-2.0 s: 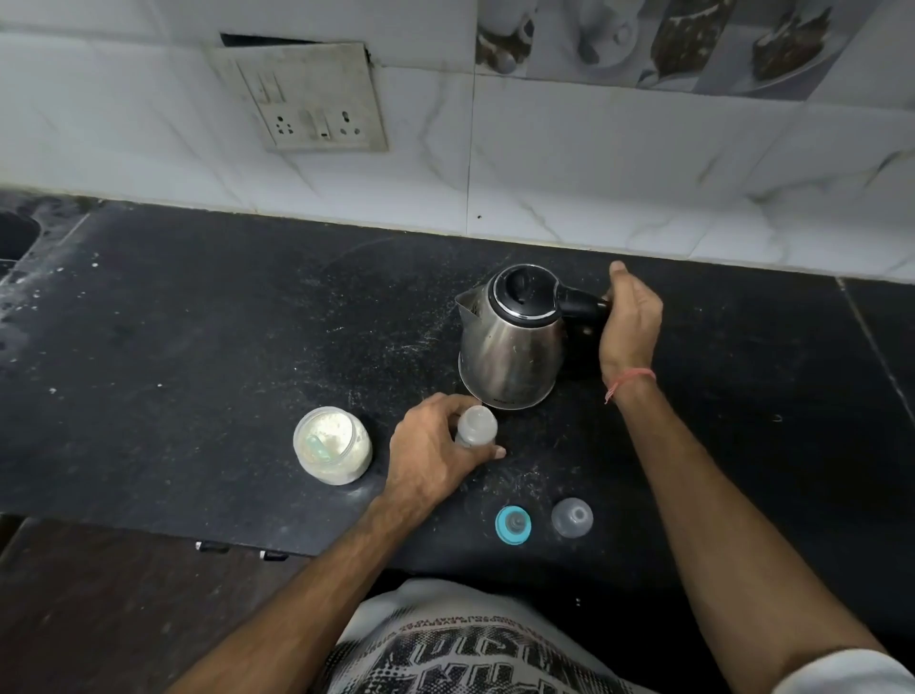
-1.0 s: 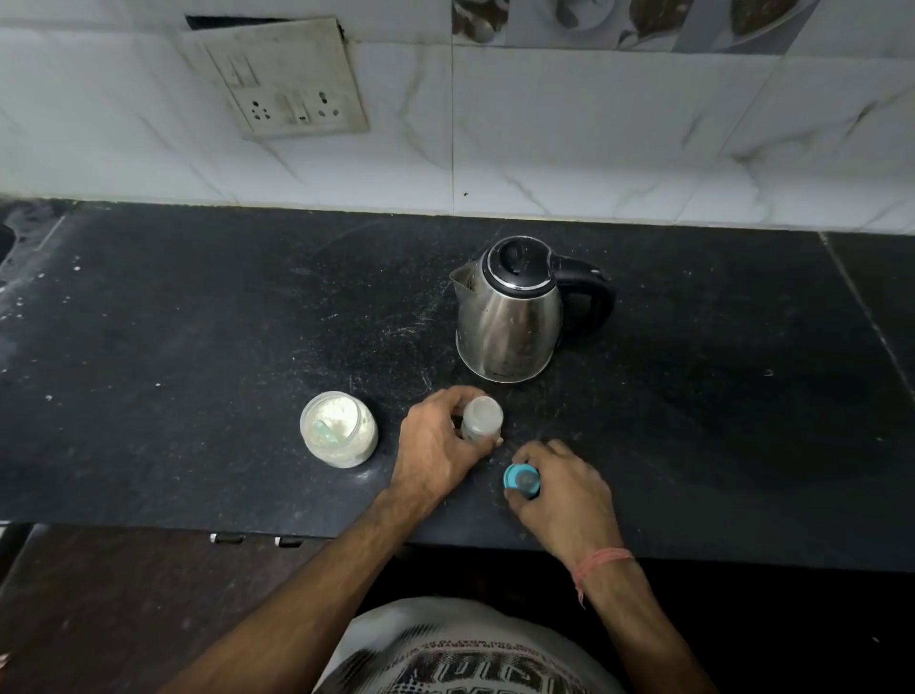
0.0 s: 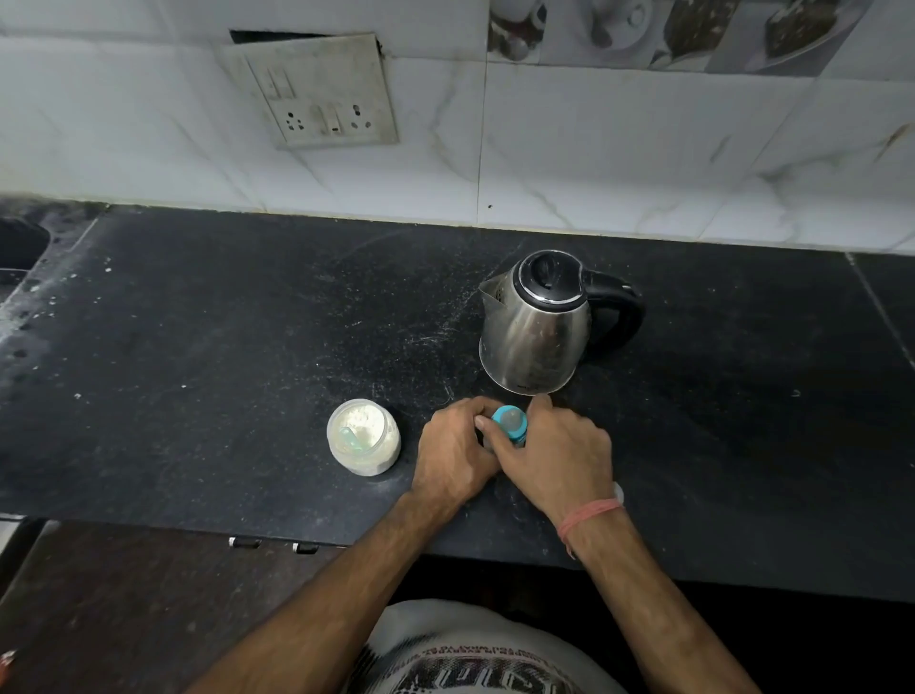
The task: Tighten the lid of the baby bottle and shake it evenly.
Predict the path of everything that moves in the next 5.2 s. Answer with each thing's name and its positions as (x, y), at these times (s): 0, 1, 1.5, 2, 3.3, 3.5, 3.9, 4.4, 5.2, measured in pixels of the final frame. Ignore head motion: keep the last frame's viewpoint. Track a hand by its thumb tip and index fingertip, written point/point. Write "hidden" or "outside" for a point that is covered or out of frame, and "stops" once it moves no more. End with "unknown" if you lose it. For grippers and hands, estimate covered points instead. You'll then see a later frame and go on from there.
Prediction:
clear plastic bottle cap: (616, 494) (616, 494) (616, 494) (616, 494) hidden hidden hidden (567, 427) (506, 427)
left hand: (504, 438)/(508, 417) (513, 440)/(507, 417) (520, 450)/(508, 417) (520, 455)/(508, 423) (512, 451)/(507, 416) (514, 455)/(506, 417) (525, 463)/(505, 419) (526, 466)/(504, 420) (507, 451)/(499, 429)
right hand: (480, 418)/(529, 427) (480, 424)/(516, 406) (485, 433)/(529, 424) (491, 437)/(528, 409) (482, 427)/(527, 436) (482, 435)/(528, 434) (575, 510)/(570, 463) (553, 417)/(562, 414) (489, 439)/(486, 419)

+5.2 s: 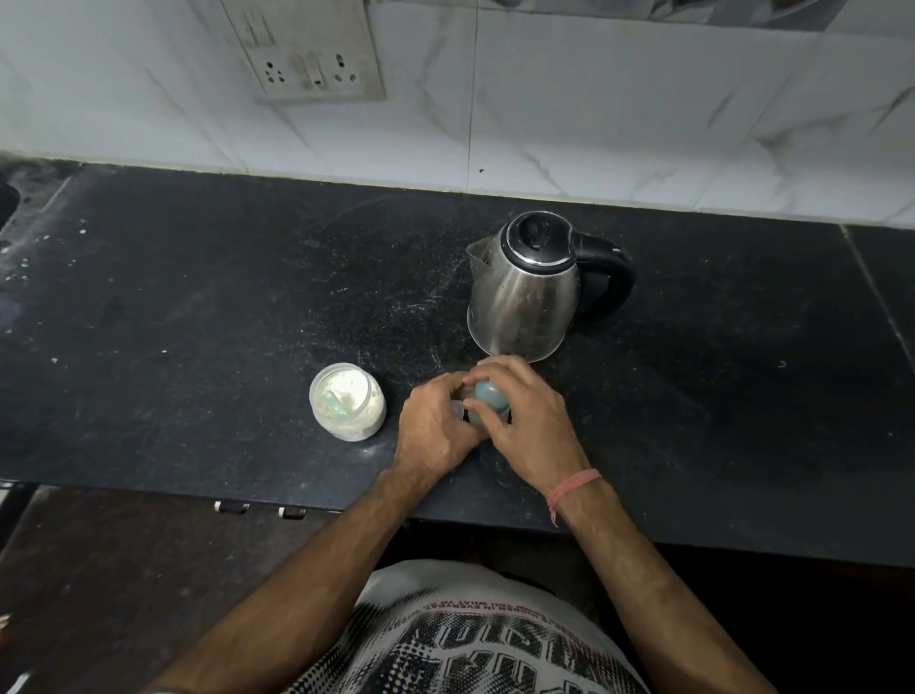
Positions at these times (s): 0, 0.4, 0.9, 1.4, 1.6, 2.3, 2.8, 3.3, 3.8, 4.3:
clear baby bottle: (483, 414) (482, 414) (481, 414) (479, 414) (480, 416) (545, 382) (549, 417) (539, 404) (539, 394) (533, 435)
turquoise bottle ring with nipple: (489, 396) (488, 400) (487, 398) (485, 399) (489, 401) (586, 368) (588, 388) (588, 379) (584, 363) (560, 389)
clear plastic bottle cap: (490, 391) (488, 393) (489, 393) (490, 388) (491, 394) (609, 360) (611, 374) (611, 370) (607, 347) (574, 368)
left hand: (492, 415)/(484, 395) (480, 410)/(482, 393) (483, 415)/(481, 392) (494, 414)/(477, 390) (494, 415)/(476, 395) (503, 475)/(489, 420) (530, 478)/(489, 399) (528, 480)/(490, 404) (527, 479)/(489, 405) (523, 478)/(485, 410)
right hand: (473, 404)/(470, 383) (471, 399)/(476, 371) (476, 409)/(476, 370) (491, 410)/(461, 379) (484, 408)/(469, 371) (540, 382)/(615, 330) (568, 394)/(617, 354) (561, 386)/(594, 353) (556, 377)/(594, 330) (554, 397)/(576, 346)

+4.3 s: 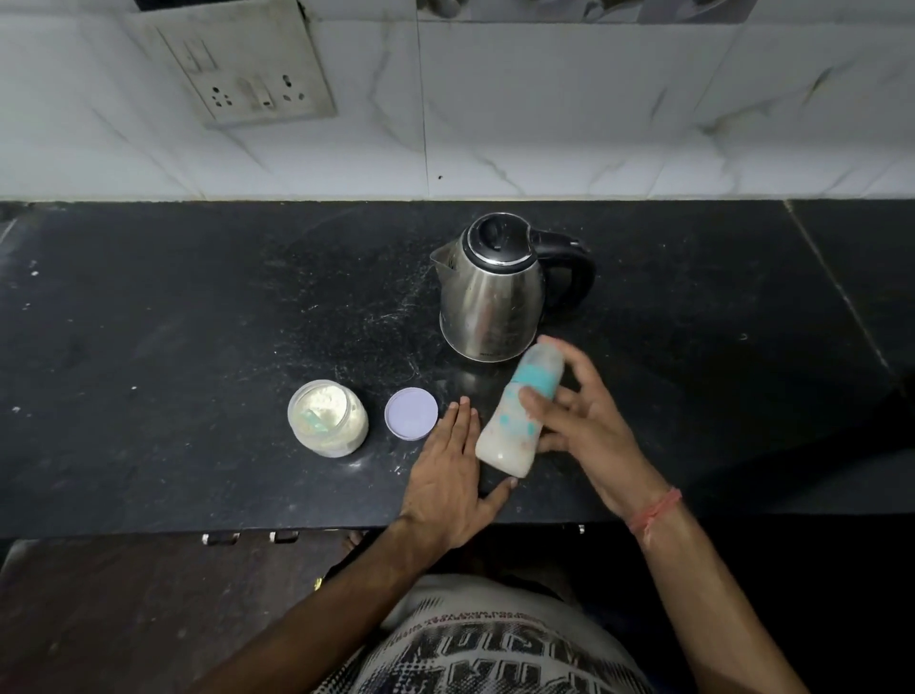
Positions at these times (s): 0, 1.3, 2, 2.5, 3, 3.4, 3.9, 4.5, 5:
clear baby bottle: (513, 428) (530, 428) (536, 390) (542, 405) (515, 425) (525, 419) (519, 421) (537, 391) (545, 413)
turquoise bottle ring with nipple: (535, 381) (543, 374) (564, 344) (568, 357) (534, 376) (545, 366) (541, 372) (570, 350) (560, 358)
clear plastic bottle cap: (545, 359) (550, 350) (576, 326) (581, 339) (544, 352) (552, 344) (552, 349) (584, 333) (569, 336)
left hand: (511, 472)/(468, 410) (514, 474)/(471, 407) (537, 506)/(471, 405) (539, 502)/(471, 405) (537, 524)/(475, 405) stops
right hand: (529, 389)/(546, 337) (538, 387)/(549, 330) (553, 364)/(562, 316) (562, 371)/(579, 319) (535, 388)/(549, 333) (547, 377)/(564, 320) (542, 380)/(554, 330) (558, 367)/(566, 327) (563, 372)/(566, 318)

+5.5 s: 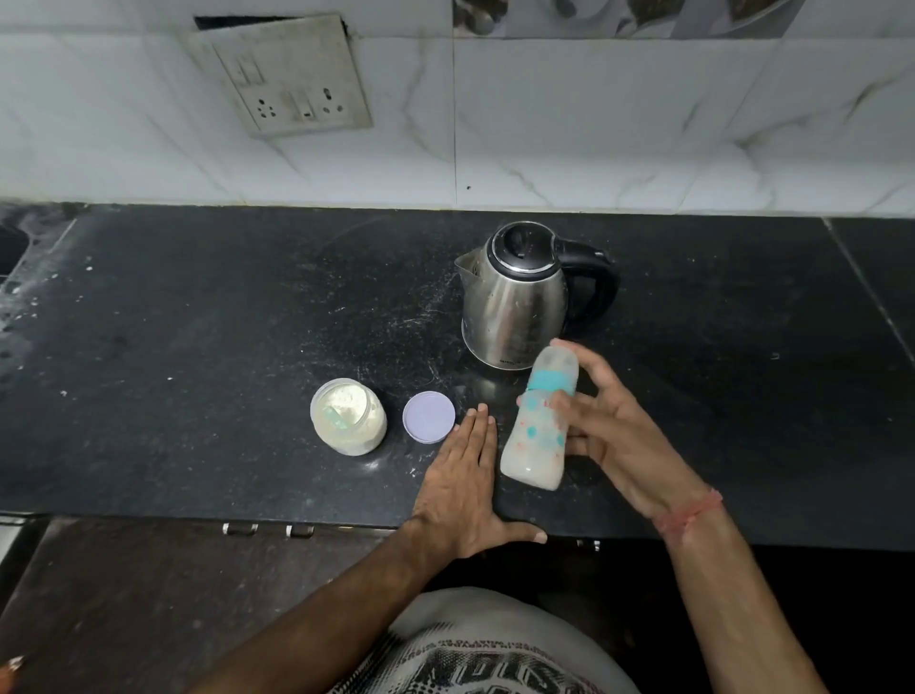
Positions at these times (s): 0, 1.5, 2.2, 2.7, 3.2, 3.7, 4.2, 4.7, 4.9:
clear baby bottle: (538, 439) (569, 381) (525, 440) (526, 443) (535, 438) (533, 448) (557, 431) (555, 442) (561, 426)
turquoise bottle ring with nipple: (550, 384) (589, 355) (544, 386) (543, 392) (552, 384) (555, 397) (587, 390) (581, 395) (595, 387)
clear plastic bottle cap: (558, 361) (600, 346) (552, 367) (551, 375) (560, 362) (565, 375) (601, 373) (593, 374) (609, 371)
right hand: (555, 389)/(558, 343) (587, 363)/(576, 350) (543, 395)/(549, 356) (549, 395)/(551, 361) (545, 401)/(563, 338) (537, 424)/(561, 356) (564, 421)/(587, 360) (560, 422)/(583, 359) (568, 415)/(593, 358)

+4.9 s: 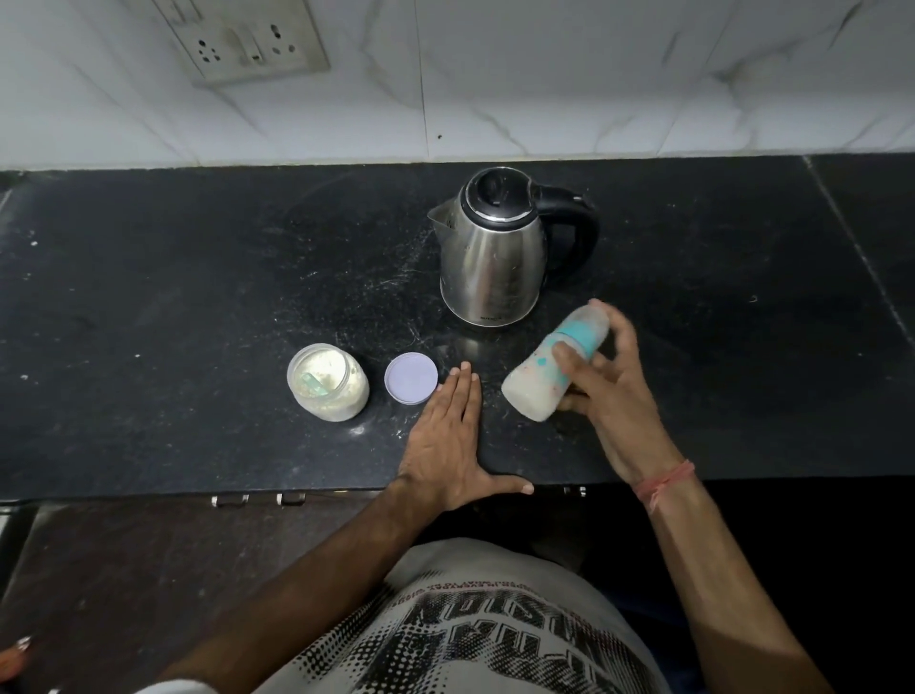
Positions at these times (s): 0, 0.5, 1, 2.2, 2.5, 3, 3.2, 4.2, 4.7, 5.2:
clear baby bottle: (543, 378) (536, 398) (524, 425) (531, 438) (550, 397) (535, 381) (541, 426) (539, 389) (540, 431) (542, 419)
turquoise bottle ring with nipple: (576, 336) (559, 349) (534, 372) (527, 382) (555, 340) (555, 330) (534, 371) (553, 341) (539, 378) (543, 369)
clear plastic bottle cap: (590, 319) (570, 328) (538, 348) (524, 355) (558, 315) (563, 310) (532, 345) (561, 322) (539, 355) (543, 344)
right hand: (550, 366)/(574, 308) (541, 373)/(562, 312) (525, 390)/(538, 322) (521, 395)/(521, 324) (544, 362)/(545, 304) (539, 361)/(543, 311) (529, 391)/(522, 325) (541, 365)/(542, 318) (528, 396)/(529, 334) (539, 384)/(536, 326)

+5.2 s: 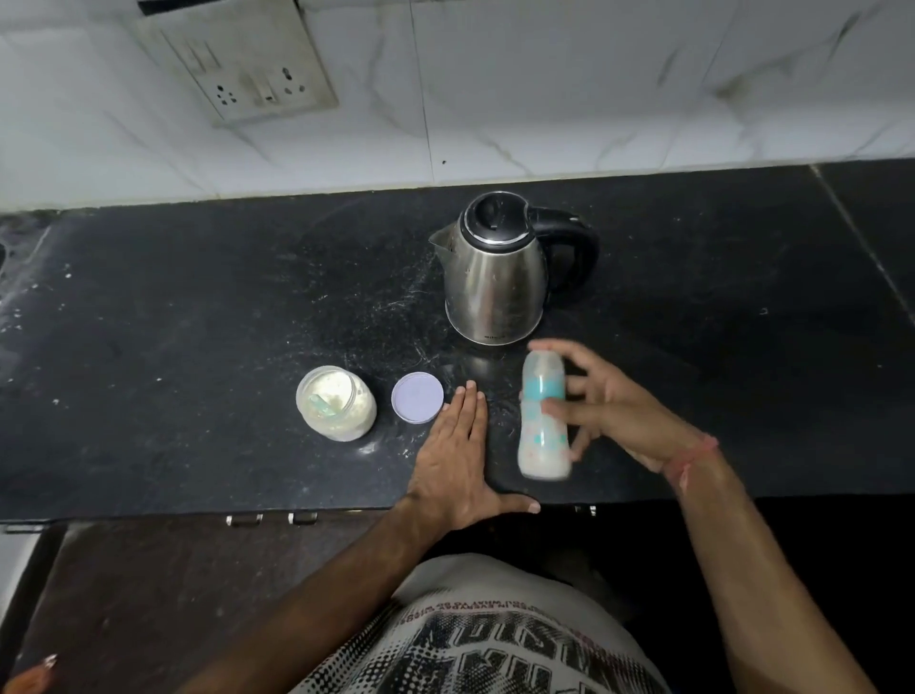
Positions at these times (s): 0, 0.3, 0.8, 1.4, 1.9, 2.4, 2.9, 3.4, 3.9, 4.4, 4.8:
clear baby bottle: (543, 438) (529, 401) (533, 404) (508, 446) (516, 441) (537, 405) (528, 434) (537, 441) (549, 424) (533, 437) (544, 434)
turquoise bottle ring with nipple: (543, 388) (546, 358) (553, 364) (511, 398) (522, 393) (552, 356) (546, 388) (552, 393) (570, 385) (553, 391) (565, 385)
clear plastic bottle cap: (543, 363) (557, 338) (562, 345) (513, 374) (528, 371) (565, 337) (559, 370) (562, 376) (583, 372) (566, 376) (579, 368)
right hand: (540, 403)/(536, 345) (533, 380)/(540, 330) (536, 380)/(540, 340) (508, 396)/(499, 351) (522, 391)/(512, 355) (552, 355)/(548, 320) (543, 396)/(538, 359) (551, 394)/(543, 363) (573, 380)/(564, 364) (556, 389)/(551, 359) (572, 382)/(565, 346)

